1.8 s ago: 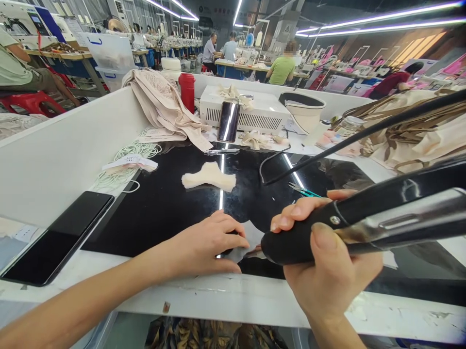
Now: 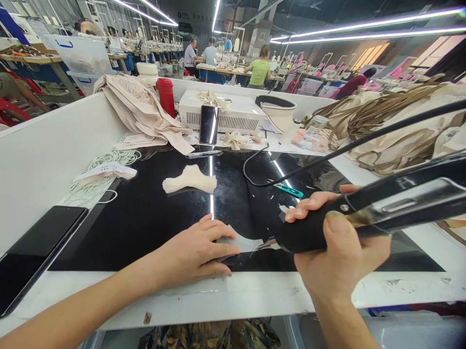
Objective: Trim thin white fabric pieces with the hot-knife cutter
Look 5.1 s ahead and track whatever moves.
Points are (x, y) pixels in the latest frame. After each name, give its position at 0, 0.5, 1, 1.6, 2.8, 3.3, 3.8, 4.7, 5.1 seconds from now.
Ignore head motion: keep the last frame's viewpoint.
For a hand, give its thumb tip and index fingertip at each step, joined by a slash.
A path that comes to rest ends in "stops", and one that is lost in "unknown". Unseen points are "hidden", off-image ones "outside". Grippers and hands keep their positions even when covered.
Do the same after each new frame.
black hot-knife cutter: (379, 207) (370, 199) (357, 156) stops
thin translucent white fabric piece: (239, 242) (224, 245) (224, 243) (208, 209) hidden hidden hidden hidden hidden
left hand: (231, 274)/(241, 256) (218, 235)/(225, 226) (219, 230)/(214, 235) (210, 208)/(206, 198) (187, 176)/(187, 178) (230, 218)/(227, 220) (282, 271)/(276, 269) (279, 261)/(286, 253) (282, 265)/(291, 248)
right hand: (320, 209)/(346, 191) (301, 205)/(332, 190) (254, 240)/(251, 226) (220, 203)/(218, 209) (196, 205)/(189, 206) unknown

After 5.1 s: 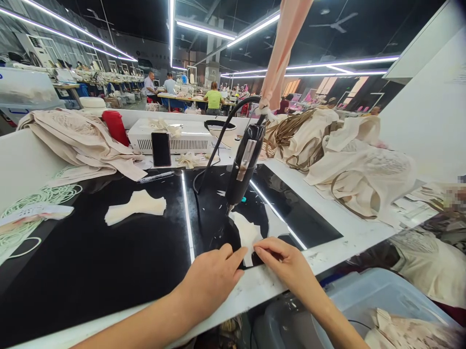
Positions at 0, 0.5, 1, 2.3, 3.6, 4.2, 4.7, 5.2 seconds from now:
thin translucent white fabric piece: (247, 234) (252, 229) (298, 200) (172, 271) (158, 268) (161, 255) (166, 245) (166, 245)
left hand: (239, 271)/(245, 252) (244, 275)/(245, 254) (242, 273)/(244, 254) (174, 248)/(168, 255) (172, 253)/(174, 253) (164, 249)/(176, 249) (158, 246)/(174, 246) (157, 247)/(170, 244)
right hand: (257, 247)/(252, 253) (268, 218)/(265, 224) (320, 185)/(311, 189) (202, 261)/(202, 269) (195, 270)/(184, 270) (193, 268)/(184, 263) (283, 247)/(280, 243) (275, 244)/(270, 245)

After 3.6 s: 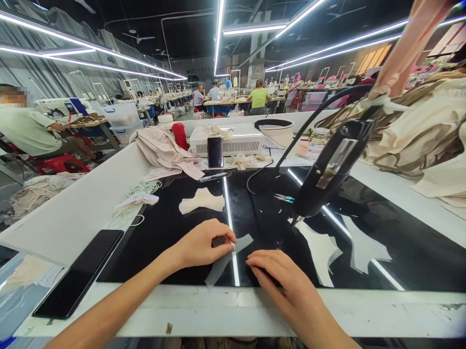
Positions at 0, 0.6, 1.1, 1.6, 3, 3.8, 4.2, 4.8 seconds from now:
thin translucent white fabric piece: (227, 256) (226, 246) (231, 237) stops
thin translucent white fabric piece: (365, 246) (365, 246) (365, 246) (363, 243) (247, 283) (256, 253) (256, 250) (241, 262)
left hand: (232, 247)/(234, 248) (222, 241)/(233, 244) (216, 238)/(230, 240) (216, 239)/(227, 238) (246, 285)/(236, 293) (242, 261)/(234, 263) (239, 247)/(225, 255) (232, 238)/(226, 250)
right hand: (256, 269)/(245, 266) (254, 267)/(244, 259) (379, 275)/(372, 268) (364, 268)/(354, 267) (257, 254)/(252, 269) (285, 243)/(283, 258) (283, 250)/(283, 270) (270, 293)/(272, 310)

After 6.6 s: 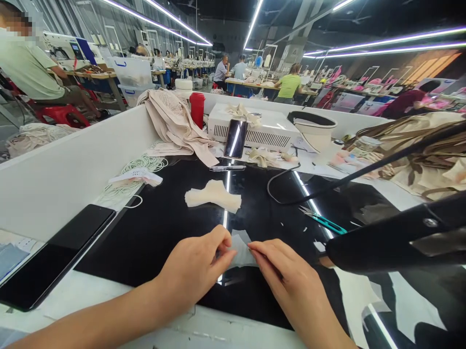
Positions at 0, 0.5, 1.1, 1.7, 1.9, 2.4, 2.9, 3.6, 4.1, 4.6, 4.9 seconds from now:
black hot-knife cutter: (415, 238) (415, 238) (415, 238) (415, 238) (415, 238) (415, 238) (404, 221) (368, 209) (367, 207) (355, 203) (348, 202)
thin translucent white fabric piece: (240, 243) (235, 252) (235, 251) (240, 250) (241, 250) (255, 273) stops
thin translucent white fabric piece: (241, 252) (235, 253) (235, 252) (236, 251) (235, 249) (251, 272) (253, 273) stops
left hand: (228, 251)/(225, 254) (226, 254)/(220, 263) (232, 251)/(227, 258) (239, 272)/(240, 252) (241, 274)/(239, 251) (257, 302)/(250, 279) (259, 305)/(250, 282) stops
right hand: (258, 252)/(247, 249) (251, 254)/(244, 249) (250, 252)/(244, 251) (243, 248)/(239, 250) (243, 251)/(236, 246) (391, 310)/(386, 241) (340, 222)/(357, 195) (310, 220)/(329, 192) (308, 216)/(325, 192) (300, 216)/(315, 190) (290, 215)/(304, 191)

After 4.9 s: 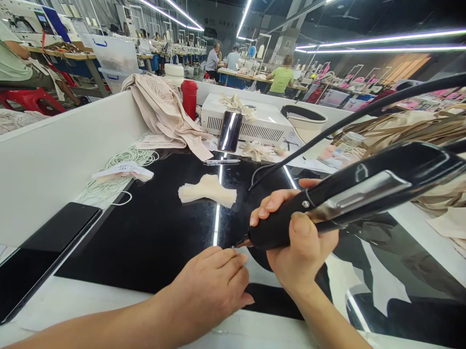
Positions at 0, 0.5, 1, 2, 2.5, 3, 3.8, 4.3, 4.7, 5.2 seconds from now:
black hot-knife cutter: (346, 196) (440, 240) (460, 254) outside outside (435, 255) (331, 233) (325, 244) (318, 242) (315, 250)
thin translucent white fabric piece: (250, 267) (247, 265) (248, 264) (248, 265) (247, 264) (243, 262) (229, 270) (225, 277) (223, 278) (219, 279)
thin translucent white fabric piece: (250, 267) (247, 265) (248, 264) (248, 265) (247, 264) (243, 262) (229, 270) (225, 277) (223, 278) (219, 279)
left hand: (257, 297)/(244, 276) (254, 300)/(250, 277) (254, 298)/(250, 275) (252, 296)/(249, 276) (250, 294)/(249, 277) (225, 283)/(233, 252) (213, 275)/(212, 275) (209, 283)/(212, 281) (201, 290)/(212, 283) (199, 289)/(208, 281)
right hand: (290, 211)/(303, 185) (389, 243)/(389, 209) (392, 259)/(396, 223) (420, 279)/(422, 236) (404, 281)/(407, 236) (365, 265)/(366, 218) (272, 249)/(285, 206) (264, 267)/(279, 216) (268, 263)/(279, 214) (264, 267)/(276, 215)

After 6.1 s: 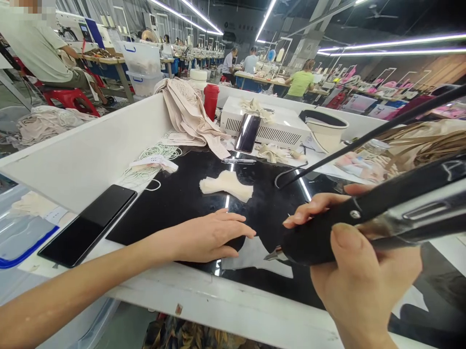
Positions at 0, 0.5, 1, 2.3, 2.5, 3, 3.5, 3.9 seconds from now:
black hot-knife cutter: (382, 211) (373, 205) (357, 209) (379, 224) (390, 218) (389, 210) (379, 208) (369, 215)
thin translucent white fabric piece: (253, 254) (259, 259) (256, 260) (253, 249) (248, 244) (243, 236) stops
thin translucent white fabric piece: (253, 254) (259, 259) (256, 260) (253, 249) (248, 244) (243, 236) stops
left hand: (235, 255)/(254, 243) (241, 278)/(260, 246) (241, 285)/(260, 245) (235, 258)/(229, 254) (227, 229)/(225, 234) (231, 224)/(237, 225) (241, 282)/(254, 245) (242, 278)/(254, 244)
right hand: (327, 219)/(350, 190) (324, 212)/(339, 188) (314, 211)/(332, 190) (358, 218)/(371, 193) (354, 214)/(372, 192) (331, 212)/(348, 189) (320, 210)/(338, 191) (320, 219)/(332, 194)

